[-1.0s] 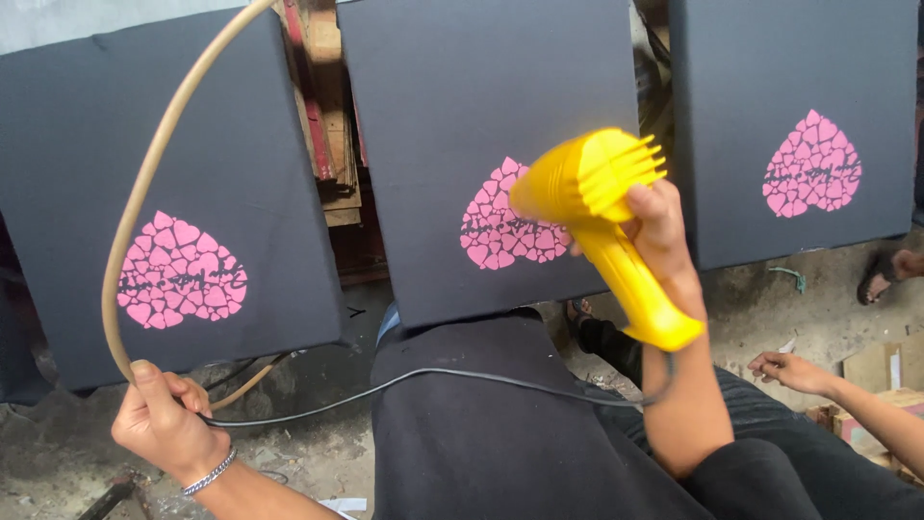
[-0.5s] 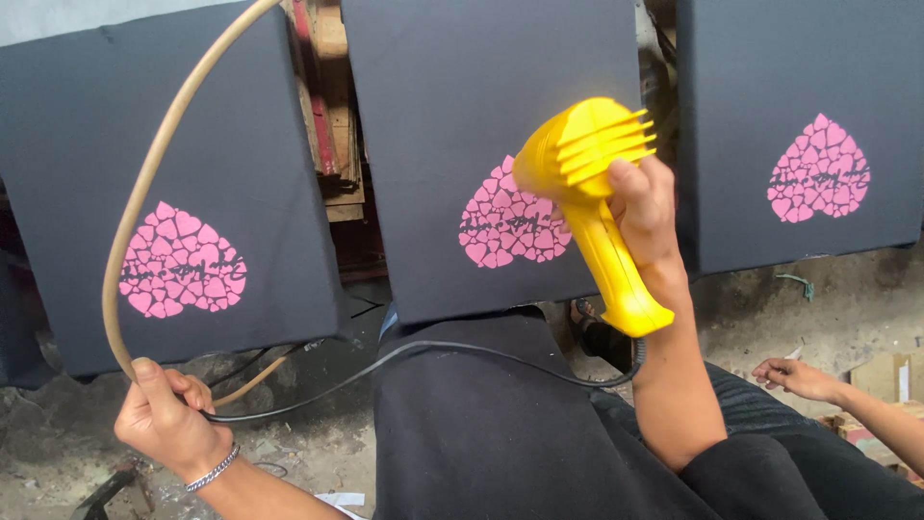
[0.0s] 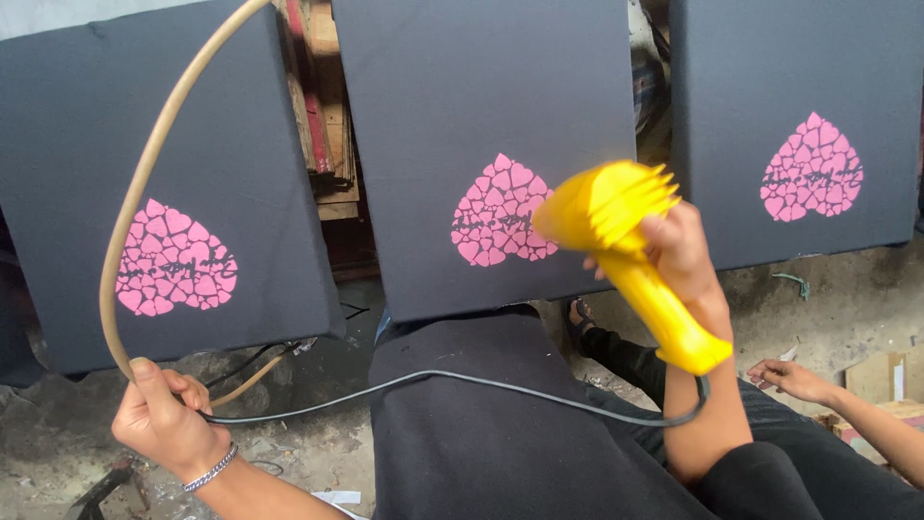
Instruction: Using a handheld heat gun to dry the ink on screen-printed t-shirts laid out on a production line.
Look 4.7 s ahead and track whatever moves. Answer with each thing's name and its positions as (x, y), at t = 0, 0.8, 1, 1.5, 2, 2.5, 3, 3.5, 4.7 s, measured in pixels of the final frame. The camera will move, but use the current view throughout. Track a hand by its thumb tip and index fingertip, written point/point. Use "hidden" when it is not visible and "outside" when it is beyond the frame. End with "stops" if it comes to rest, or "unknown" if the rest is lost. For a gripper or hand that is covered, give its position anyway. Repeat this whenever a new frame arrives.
yellow heat gun: (621, 238) (576, 193) (579, 204) (634, 158) (514, 197) (107, 323) (38, 329) (19, 314) (54, 255)
tan and black power cable: (110, 274) (114, 290) (117, 292) (93, 300) outside outside outside outside outside
left hand: (138, 358)/(189, 388) (144, 372)/(195, 401) (146, 374)/(198, 402) (124, 397)/(186, 416) (10, 420)/(87, 431) outside outside outside outside
right hand: (632, 221)/(598, 201) (593, 166)/(554, 160) (591, 182)/(553, 177) (741, 152)/(632, 124) (592, 183)/(528, 160) (64, 312)/(104, 248) outside/(40, 274) outside/(27, 273) (3, 236)/(60, 213)

